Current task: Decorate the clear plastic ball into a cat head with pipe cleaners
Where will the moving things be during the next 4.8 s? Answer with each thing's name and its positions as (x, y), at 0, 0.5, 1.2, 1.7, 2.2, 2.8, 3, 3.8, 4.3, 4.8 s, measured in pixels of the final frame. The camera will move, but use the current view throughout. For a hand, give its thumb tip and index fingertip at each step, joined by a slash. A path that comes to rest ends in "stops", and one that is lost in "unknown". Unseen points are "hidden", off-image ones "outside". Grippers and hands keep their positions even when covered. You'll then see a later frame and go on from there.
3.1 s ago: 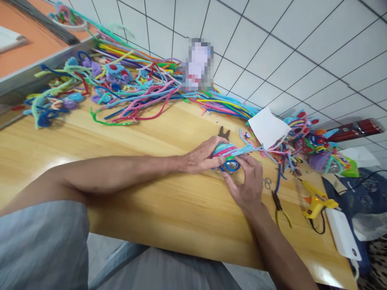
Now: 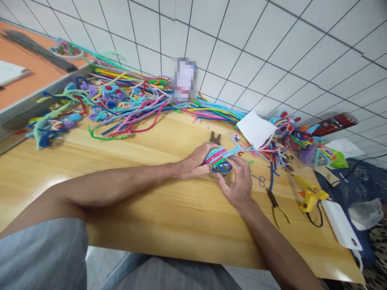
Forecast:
green pipe cleaner: (220, 162) (238, 157) (247, 154) (245, 156) (247, 159) (248, 153) (247, 152) (232, 149) (248, 158) (241, 154)
left hand: (215, 169)/(221, 149) (215, 170)/(222, 149) (216, 164)/(221, 147) (216, 164)/(225, 148) (211, 172)/(227, 148) (213, 177)/(226, 148) (219, 166)/(224, 148) (218, 168)/(218, 152) (217, 168)/(223, 156) (217, 170)/(228, 160)
right hand: (218, 171)/(225, 158) (216, 171)/(222, 159) (216, 173)/(224, 158) (216, 173)/(224, 157) (218, 171)/(226, 155) (217, 172)/(222, 159) (215, 175)/(224, 157) (215, 177)/(221, 162) (225, 171)/(225, 161) (229, 164)/(228, 165)

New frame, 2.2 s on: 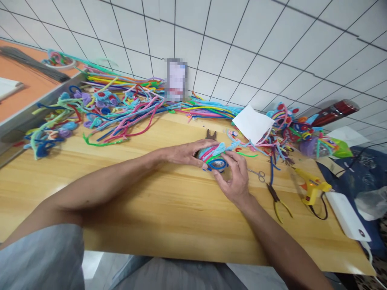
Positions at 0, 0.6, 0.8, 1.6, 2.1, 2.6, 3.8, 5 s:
green pipe cleaner: (242, 155) (243, 149) (241, 148) (226, 145) (242, 153) (236, 150) (236, 155) (235, 148)
left hand: (207, 171)/(222, 145) (210, 175)/(220, 145) (214, 164)/(218, 145) (213, 166)/(213, 149) (212, 166)/(218, 154) (212, 168)/(223, 158) (210, 165)/(213, 159) (209, 165)/(212, 154)
right hand: (214, 169)/(221, 153) (214, 170)/(216, 157) (211, 173)/(218, 155) (211, 175)/(215, 159) (221, 168)/(219, 159) (225, 162)/(223, 162) (223, 166)/(217, 162) (219, 168)/(219, 157)

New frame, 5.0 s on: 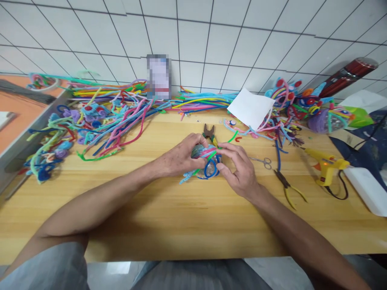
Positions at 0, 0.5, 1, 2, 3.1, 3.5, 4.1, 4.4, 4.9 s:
green pipe cleaner: (230, 139) (232, 141) (226, 147) (230, 145) (227, 147) (231, 143) (236, 146) (239, 151) (222, 148)
left hand: (205, 162)/(206, 150) (206, 160)/(207, 151) (206, 164)/(209, 152) (204, 165)/(210, 151) (211, 162)/(216, 155) (213, 161)/(216, 161) (208, 161)/(217, 164) (209, 164)/(217, 167) (205, 165)/(214, 153)
right hand: (217, 164)/(214, 152) (216, 164)/(213, 155) (217, 164)/(213, 153) (214, 169)/(211, 158) (217, 165)/(214, 152) (223, 158)/(219, 152) (226, 148)/(224, 150) (225, 154)/(223, 156) (229, 158)/(227, 153)

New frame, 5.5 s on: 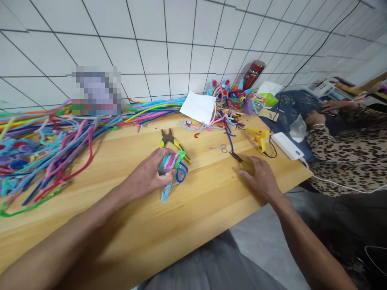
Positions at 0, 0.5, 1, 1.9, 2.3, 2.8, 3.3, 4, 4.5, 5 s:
yellow-handled needle-nose pliers: (241, 161) (256, 157) (202, 168) (189, 168) (215, 170) (221, 168) (200, 169) (187, 168) stops
green pipe cleaner: (180, 155) (190, 151) (195, 155) (195, 164) (189, 154) (187, 154) (196, 158) (194, 160) (195, 156) (198, 157)
right hand: (240, 167)/(243, 157) (259, 162)/(249, 161) (206, 175)/(199, 162) (194, 175)/(188, 160) (220, 168)/(221, 176) (224, 175)/(222, 168) (201, 178)/(199, 166) (189, 177)/(185, 161) (189, 176)/(186, 163) (188, 176)/(185, 164)

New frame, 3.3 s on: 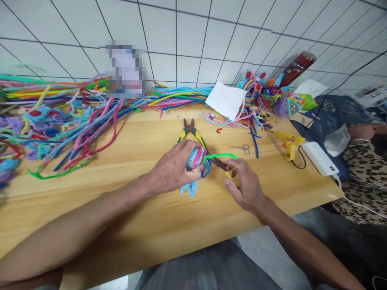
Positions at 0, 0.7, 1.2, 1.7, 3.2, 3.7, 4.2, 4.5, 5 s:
yellow-handled needle-nose pliers: (226, 168) (213, 165) (213, 164) (212, 164) (240, 166) hidden hidden hidden hidden
green pipe cleaner: (221, 155) (218, 157) (219, 153) (223, 154) (209, 146) (216, 134) (212, 140) (213, 133) (209, 138)
left hand: (199, 166)/(200, 152) (199, 167)/(203, 153) (200, 167)/(203, 153) (199, 168)/(204, 152) (198, 165)/(199, 150) (199, 163)/(204, 161) stops
right hand: (223, 177)/(223, 164) (210, 173)/(210, 156) (210, 172)/(209, 159) (209, 173)/(208, 159) (237, 173)/(238, 165) (205, 145)/(208, 151) (203, 143)/(212, 152) (204, 139)/(214, 150) (207, 137)/(213, 150)

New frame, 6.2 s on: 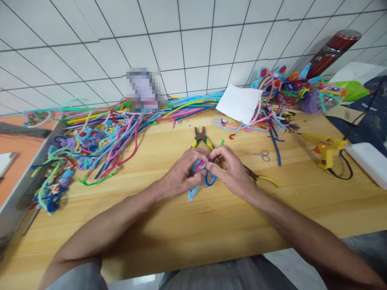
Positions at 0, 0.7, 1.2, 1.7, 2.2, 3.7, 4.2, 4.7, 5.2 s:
plastic ball wrapped in pipe cleaners: (200, 168) (200, 168) (205, 163) (209, 158) (207, 160) (196, 162) stops
left hand: (206, 172)/(209, 165) (207, 173)/(206, 164) (198, 163)/(213, 152) (207, 169)/(217, 153) (205, 169)/(213, 152) (201, 167)/(197, 162) (200, 168)/(197, 162) (201, 166)/(201, 159) (200, 166)/(203, 162)
right hand: (208, 163)/(209, 160) (207, 162)/(210, 159) (217, 151)/(221, 151) (217, 147)/(223, 143) (219, 152)/(217, 151) (212, 173)/(204, 159) (210, 174)/(202, 161) (210, 173)/(206, 158) (211, 172)/(203, 159)

